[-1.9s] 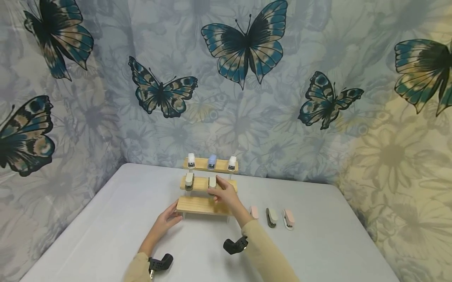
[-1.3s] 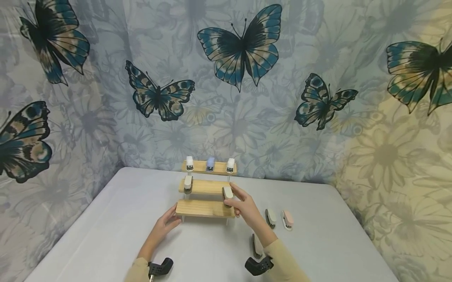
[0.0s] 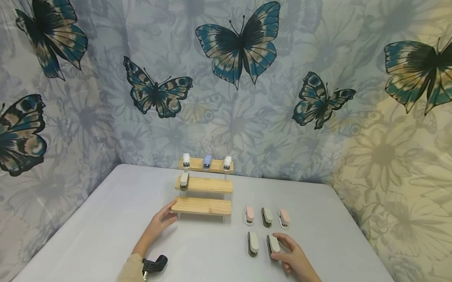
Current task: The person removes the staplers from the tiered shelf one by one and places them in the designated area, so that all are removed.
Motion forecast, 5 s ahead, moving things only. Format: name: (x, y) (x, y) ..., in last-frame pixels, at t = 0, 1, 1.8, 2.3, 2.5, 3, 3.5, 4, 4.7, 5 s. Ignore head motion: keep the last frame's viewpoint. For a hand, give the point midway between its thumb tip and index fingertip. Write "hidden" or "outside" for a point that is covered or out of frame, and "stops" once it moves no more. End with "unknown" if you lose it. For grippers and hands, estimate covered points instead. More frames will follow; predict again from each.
right hand: (280, 245) (282, 243) (233, 205) (206, 185) (199, 182) (195, 180) (192, 181) (190, 180) (191, 182) (194, 184)

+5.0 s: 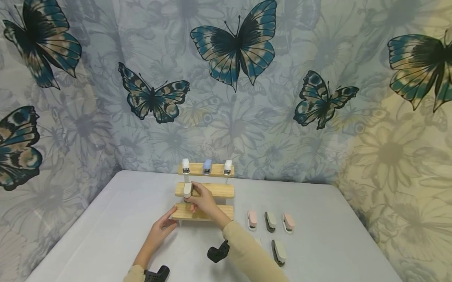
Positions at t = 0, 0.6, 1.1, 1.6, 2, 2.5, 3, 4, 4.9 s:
cream and gray stapler: (188, 191) (197, 194) (223, 200) (242, 210) (265, 225) (287, 241) (297, 249) stops
right hand: (194, 190) (203, 192) (230, 200) (252, 210) (272, 224) (294, 238) (304, 247) (305, 250) (304, 251)

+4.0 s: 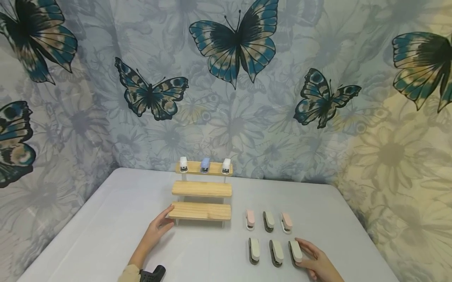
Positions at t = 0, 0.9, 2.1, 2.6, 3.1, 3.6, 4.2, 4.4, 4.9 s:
white stapler: (226, 165) (226, 165) (226, 165) (226, 165) (226, 165) (226, 166) (227, 168) (228, 169) (231, 174)
right hand: (303, 251) (303, 252) (297, 201) (253, 172) (234, 165) (233, 163) (233, 165) (234, 166) (238, 171)

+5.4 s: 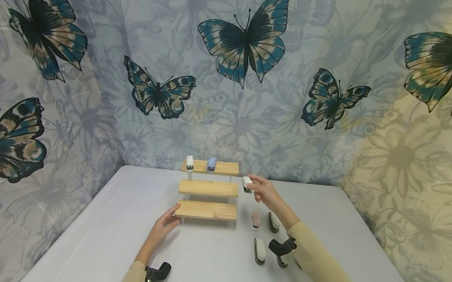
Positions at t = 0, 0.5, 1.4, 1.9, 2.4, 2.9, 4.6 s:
white stapler: (247, 184) (251, 206) (258, 250) (262, 279) outside stops
right hand: (254, 181) (258, 204) unknown

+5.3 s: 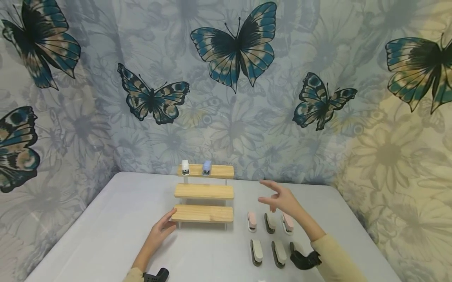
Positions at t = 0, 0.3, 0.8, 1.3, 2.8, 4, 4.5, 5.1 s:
light blue stapler: (207, 168) (207, 168) (207, 168) (207, 168) (210, 169) (221, 174) (246, 193) (268, 225)
right hand: (266, 192) (252, 177) (232, 166) (216, 165) (215, 166) (228, 171) (253, 191) (276, 222)

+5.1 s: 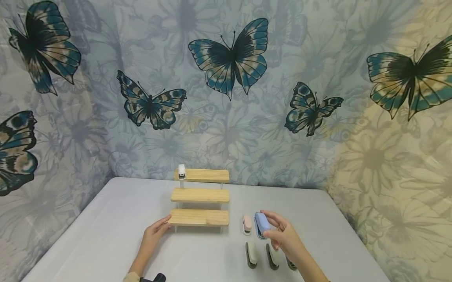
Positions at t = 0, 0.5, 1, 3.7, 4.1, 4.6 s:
light blue stapler: (263, 225) (271, 251) hidden outside stops
right hand: (270, 222) (278, 246) unknown

